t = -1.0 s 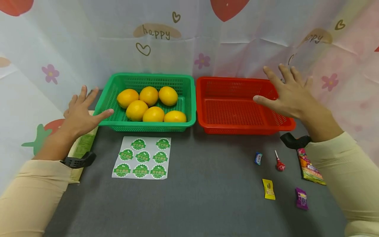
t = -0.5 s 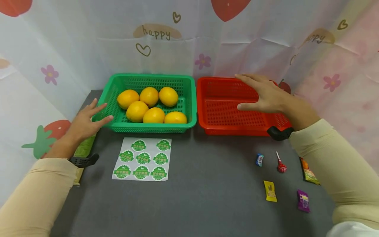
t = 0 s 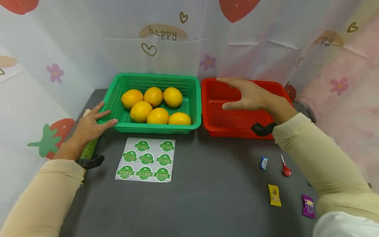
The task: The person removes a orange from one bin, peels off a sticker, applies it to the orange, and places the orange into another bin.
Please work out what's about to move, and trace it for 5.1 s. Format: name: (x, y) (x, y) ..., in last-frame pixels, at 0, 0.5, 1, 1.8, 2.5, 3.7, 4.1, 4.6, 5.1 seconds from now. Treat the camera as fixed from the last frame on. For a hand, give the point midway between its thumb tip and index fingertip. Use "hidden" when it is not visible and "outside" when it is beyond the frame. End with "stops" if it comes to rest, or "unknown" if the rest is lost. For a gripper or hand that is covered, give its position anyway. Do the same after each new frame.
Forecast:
orange: (179, 120) (179, 120) (179, 120) (178, 121) (198, 118) (211, 159) (211, 156) stops
left hand: (117, 116) (117, 117) (116, 117) (116, 117) (117, 117) (138, 135) (144, 138) (145, 141) (144, 141)
right hand: (214, 96) (187, 101) (172, 110) (173, 121) (193, 119) (209, 150) (210, 154) stops

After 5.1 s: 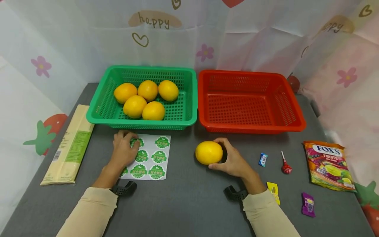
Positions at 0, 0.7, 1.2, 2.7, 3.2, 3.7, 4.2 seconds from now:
round green and white sticker: (139, 142) (137, 146) (133, 144) (210, 151) (209, 149) (206, 150) (210, 150)
round green and white sticker: (162, 142) (160, 145) (153, 148) stops
white sheet of green stickers: (141, 156) (138, 160) (132, 163) stops
left hand: (139, 138) (137, 139) (131, 138) (206, 141) (209, 147) (205, 143) (206, 144)
right hand: (208, 151) (208, 151) (207, 151) (205, 152) (205, 152) (207, 145) (211, 143)

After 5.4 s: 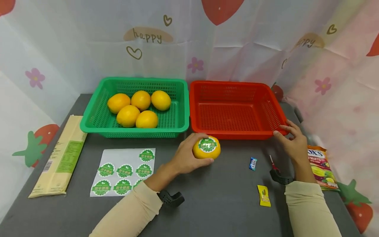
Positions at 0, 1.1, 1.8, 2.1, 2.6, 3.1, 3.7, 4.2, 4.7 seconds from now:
orange: (207, 148) (241, 125) (252, 126) stops
round green and white sticker: (207, 145) (243, 121) (254, 120) stops
left hand: (208, 146) (236, 123) (239, 120) (231, 113) (186, 104) (138, 105) (103, 112) (98, 119) (97, 119)
right hand: (270, 128) (269, 128) (269, 128) (268, 129) (268, 129) (268, 128) (268, 129) (268, 116) (219, 91)

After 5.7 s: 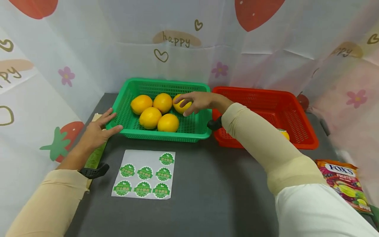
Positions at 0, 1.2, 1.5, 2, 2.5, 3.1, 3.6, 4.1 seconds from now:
orange: (168, 124) (171, 123) (182, 109) (219, 151) (225, 166) stops
left hand: (121, 119) (120, 119) (120, 119) (122, 119) (125, 121) (161, 147) (166, 150) (166, 152)
right hand: (178, 110) (168, 121) (180, 109) (217, 149) (222, 161) stops

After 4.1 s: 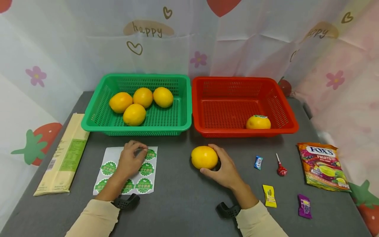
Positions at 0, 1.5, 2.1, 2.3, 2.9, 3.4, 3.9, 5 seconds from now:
round green and white sticker: (150, 154) (202, 155) (206, 155) (206, 155) (205, 155) (207, 158) stops
left hand: (148, 147) (198, 145) (201, 147) (202, 147) (204, 146) (205, 148) (206, 150) (206, 151)
right hand: (202, 154) (201, 155) (201, 155) (201, 155) (201, 155) (203, 154) (207, 147) (217, 141)

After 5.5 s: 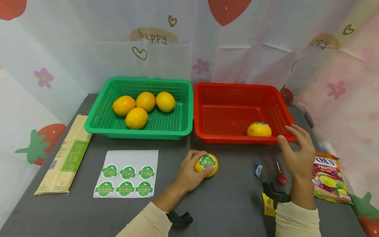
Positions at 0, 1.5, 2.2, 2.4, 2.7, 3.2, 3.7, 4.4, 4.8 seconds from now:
orange: (206, 165) (222, 132) (237, 130) stops
round green and white sticker: (207, 163) (222, 129) (238, 127) (240, 127) stops
left hand: (207, 157) (222, 131) (235, 128) (235, 128) (233, 122) (186, 112) (122, 108) (104, 119) (104, 120)

